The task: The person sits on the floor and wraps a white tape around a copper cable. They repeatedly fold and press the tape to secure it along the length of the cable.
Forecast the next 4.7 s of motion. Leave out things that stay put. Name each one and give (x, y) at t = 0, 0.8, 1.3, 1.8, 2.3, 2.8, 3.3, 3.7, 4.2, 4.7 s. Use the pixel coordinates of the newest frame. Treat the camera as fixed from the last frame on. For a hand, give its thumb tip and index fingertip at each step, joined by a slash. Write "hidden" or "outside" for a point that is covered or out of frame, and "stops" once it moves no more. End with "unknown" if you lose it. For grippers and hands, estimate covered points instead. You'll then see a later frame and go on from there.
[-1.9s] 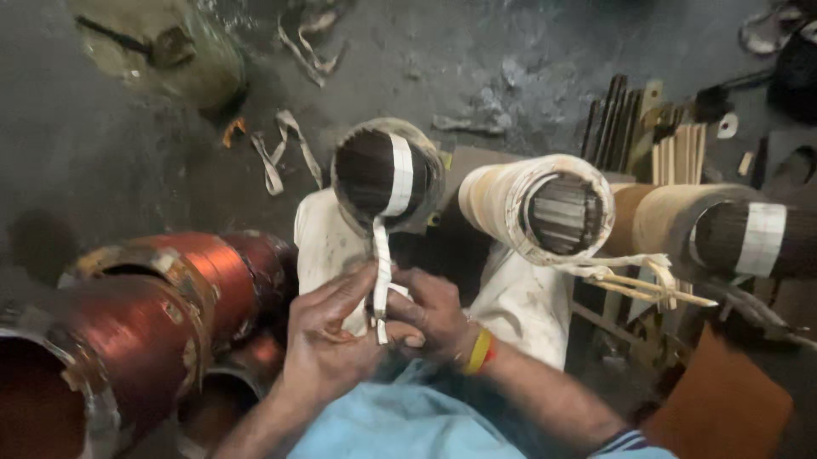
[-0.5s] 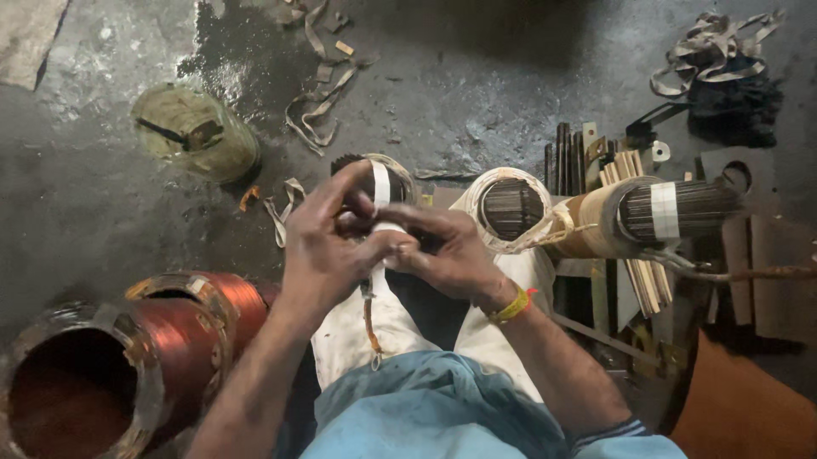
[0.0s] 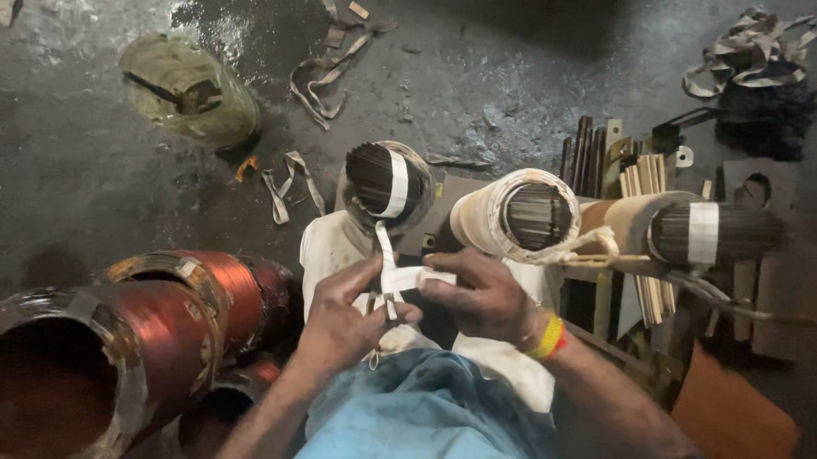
white tape roll: (438, 279) (364, 275) (299, 251) (401, 237) (413, 245) (398, 260) (378, 254) (372, 254) (360, 257) (423, 274)
left hand: (412, 314)/(401, 266) (361, 286)/(382, 260) (313, 266)/(311, 216) (396, 285)/(331, 185) (355, 239)/(350, 202) (351, 246)/(357, 216) (348, 241)/(365, 231) (350, 236)/(367, 227) (351, 231)/(362, 226) (393, 262)/(411, 206)
right hand: (441, 296)/(419, 285) (362, 295)/(360, 280) (392, 269)/(384, 249) (389, 263)/(380, 206) (410, 263)/(415, 210) (404, 276)/(399, 251) (391, 273)/(390, 240) (379, 269)/(377, 240) (357, 292)/(338, 243) (434, 289)/(442, 265)

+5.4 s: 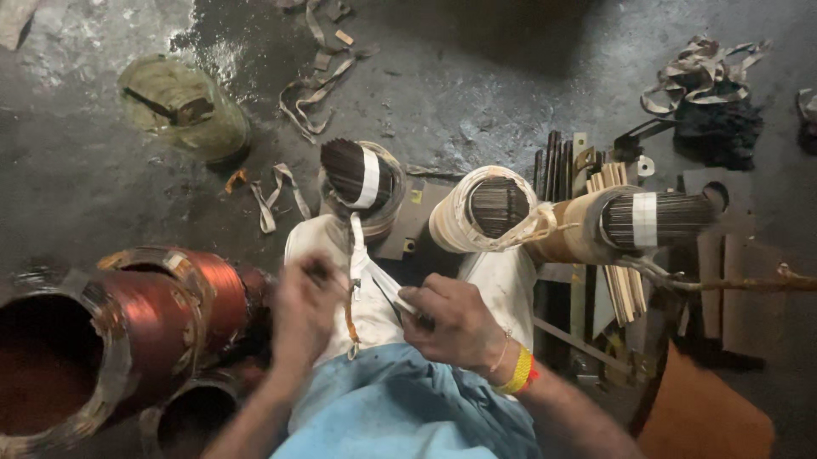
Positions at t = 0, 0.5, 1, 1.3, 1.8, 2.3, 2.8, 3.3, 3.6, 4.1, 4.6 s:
white tape roll: (415, 306) (390, 285) (374, 275) (392, 270) (404, 268) (407, 268) (401, 278) (387, 310) (387, 283) (389, 278) hidden
short white-taped cable: (357, 249) (362, 252) (355, 252) (372, 246) (370, 247) (375, 244) (369, 250) (336, 244) (339, 244) hidden hidden
left hand: (343, 275)/(330, 246) (379, 275)/(386, 259) (371, 295)/(341, 242) (374, 280)/(384, 301) (373, 279)/(381, 296) (373, 280)/(379, 299) (346, 277)/(370, 291) (371, 273)/(381, 255) (388, 278)/(382, 264) (481, 281)/(476, 274) (519, 277)/(514, 271)
right hand: (410, 313)/(402, 296) (385, 298)/(393, 269) (365, 286)/(362, 238) (383, 277)/(372, 243) (383, 271)/(384, 261) (387, 274)/(380, 253) (397, 287)/(389, 250) (382, 321)/(422, 245) (486, 335)/(507, 292) (652, 246)/(657, 235) (632, 212)/(635, 190)

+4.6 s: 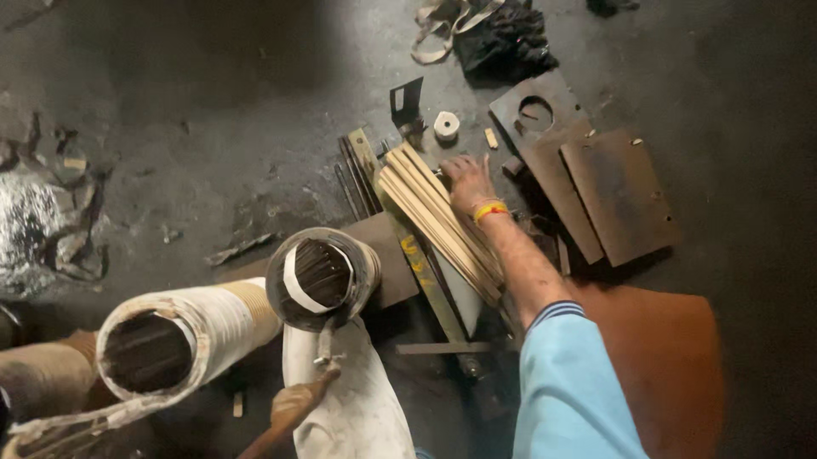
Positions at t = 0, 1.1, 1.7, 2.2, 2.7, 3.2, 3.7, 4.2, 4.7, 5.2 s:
white tape roll: hidden (172, 367) (44, 442) outside (33, 449) (75, 435) (103, 421) outside hidden hidden
short white-taped cable: hidden (156, 380) (156, 380) (156, 380) (156, 380) (156, 380) (156, 380) (156, 380) outside outside
dark metal scissors: hidden hidden outside outside outside outside (103, 458) outside (235, 350) (198, 357)
left hand: (291, 372)/(292, 362) (145, 373)/(158, 347) (41, 441)/(38, 412) (37, 449)/outside (64, 435)/outside (110, 417)/(46, 441) (131, 402)/(90, 397) outside outside outside
right hand: (453, 184)/(442, 162) (372, 408)/(375, 385) outside outside outside outside outside outside (219, 375)/(237, 354) (194, 407)/(216, 364)

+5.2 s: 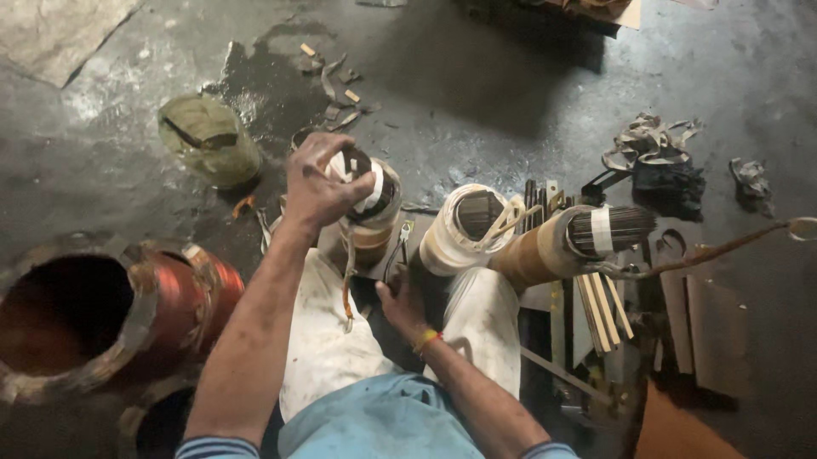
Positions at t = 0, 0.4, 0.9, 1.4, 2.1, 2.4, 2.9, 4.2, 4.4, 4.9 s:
white tape roll: hidden hidden (294, 316) (332, 281) (371, 260) (397, 240) (390, 243) (387, 242) (396, 238) (403, 235)
short white-taped cable: (345, 172) (348, 175) (361, 199) stops
copper cable with orange wrap and ring end: (347, 280) (339, 299) (340, 312) (340, 312) (340, 312) (340, 312) (340, 312) (340, 299) stops
left hand: (368, 176)/(350, 145) (377, 193)/(332, 127) (240, 314)/(280, 272) (334, 299)/(328, 259) (328, 242)/(336, 241) (337, 219)/(340, 215) (339, 241)/(344, 222) (347, 247)/(348, 231) (356, 249)/(355, 232) (334, 234)/(359, 242)
right hand: (381, 283)/(401, 266) (333, 278)/(332, 298) (349, 311)/(350, 285) (334, 299)/(340, 242) (376, 274)/(368, 248) (394, 246)/(390, 224) (395, 253)/(393, 231) (388, 255)/(389, 233) (397, 249)/(399, 229) (410, 246)/(408, 225)

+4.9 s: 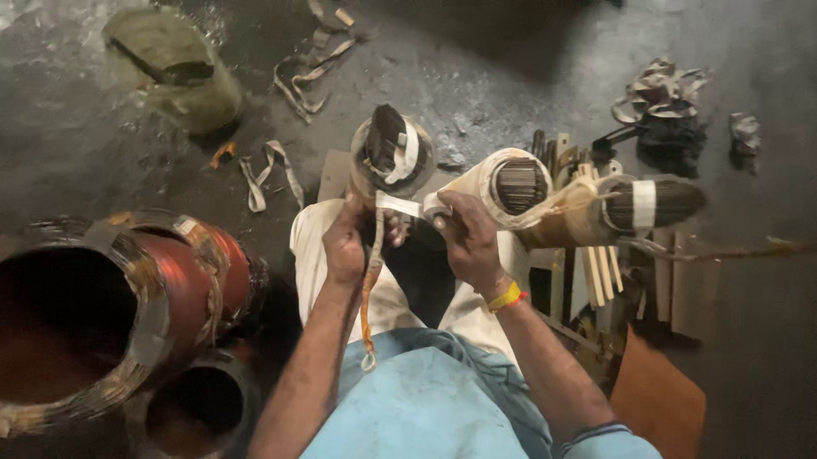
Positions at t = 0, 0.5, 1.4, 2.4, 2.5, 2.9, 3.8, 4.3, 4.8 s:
white tape roll: (435, 208) hidden hidden (430, 213) (431, 217) (414, 217) (410, 225) (441, 201) (444, 204)
left hand: (355, 205)/(383, 214) (372, 211)/(389, 214) (317, 237)/(297, 223) (351, 197)/(357, 175) (352, 192)/(359, 171) (354, 216)/(359, 192) (359, 216)/(370, 198) (368, 219)/(374, 209) (374, 226)/(370, 198)
right hand: (443, 220)/(442, 197) (384, 247)/(382, 226) (383, 249)/(378, 224) (435, 222)/(430, 199) (434, 225)/(431, 203) (419, 237)/(420, 213) (415, 238)/(415, 216) (445, 214)/(444, 190) (448, 215)/(445, 193)

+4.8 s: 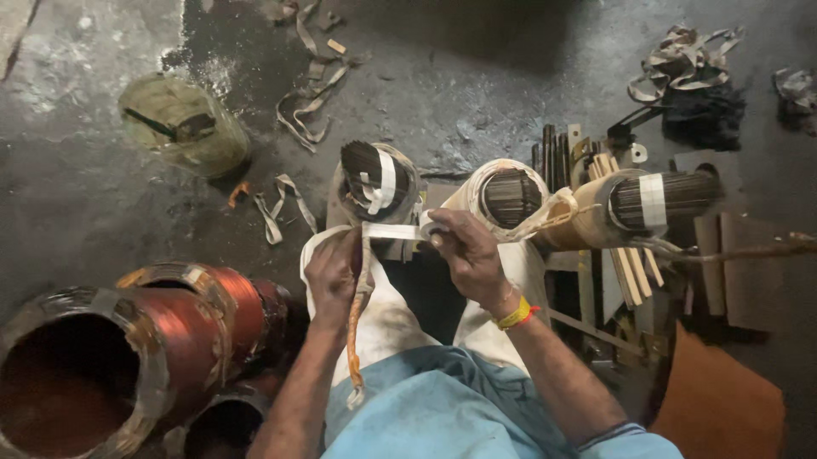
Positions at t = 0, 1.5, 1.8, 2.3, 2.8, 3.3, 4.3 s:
white tape roll: (433, 226) (423, 242) (352, 242) (345, 243) (300, 235) (380, 218) (284, 255)
copper cable with orange wrap and ring end: (356, 309) (359, 303) (370, 305) (371, 300) (362, 300) stops
left hand: (365, 256)/(357, 229) (355, 229)/(371, 237) (355, 236)/(376, 228) (348, 262)/(325, 242) (316, 240)/(299, 219) (385, 229)/(389, 205) (309, 258)/(291, 238)
right hand: (439, 236)/(432, 215) (436, 260)/(419, 235) (381, 272)/(380, 271) (362, 259)/(354, 244) (370, 265)/(352, 244) (382, 245)/(384, 180) (392, 260)/(378, 238)

